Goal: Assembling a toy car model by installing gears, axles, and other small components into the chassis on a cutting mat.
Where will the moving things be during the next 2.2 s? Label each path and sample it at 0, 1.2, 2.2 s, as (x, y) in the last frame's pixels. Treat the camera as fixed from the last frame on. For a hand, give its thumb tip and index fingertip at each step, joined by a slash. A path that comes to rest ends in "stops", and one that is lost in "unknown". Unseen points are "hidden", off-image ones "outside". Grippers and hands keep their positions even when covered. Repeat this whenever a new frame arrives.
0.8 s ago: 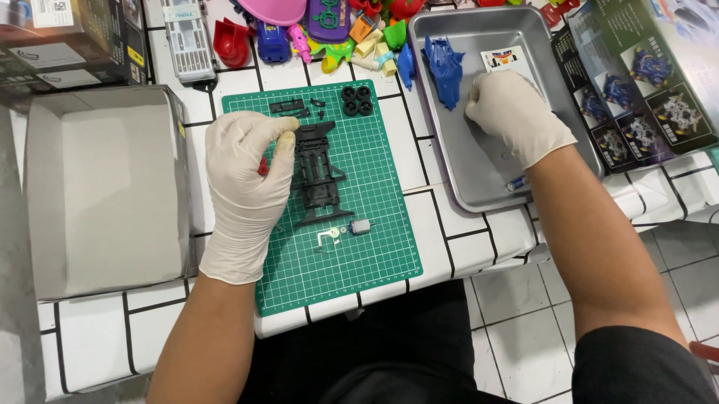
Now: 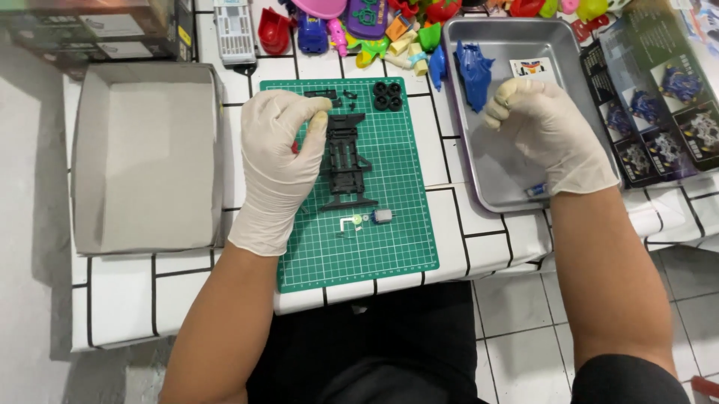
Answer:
tiny metal part: (507, 103) hidden (285, 156)
left hand: (316, 108)/(326, 107) (230, 159)/(241, 150) (240, 155)/(249, 149)
right hand: (503, 100)/(504, 103) (294, 164)/(304, 170) (297, 163)/(287, 158)

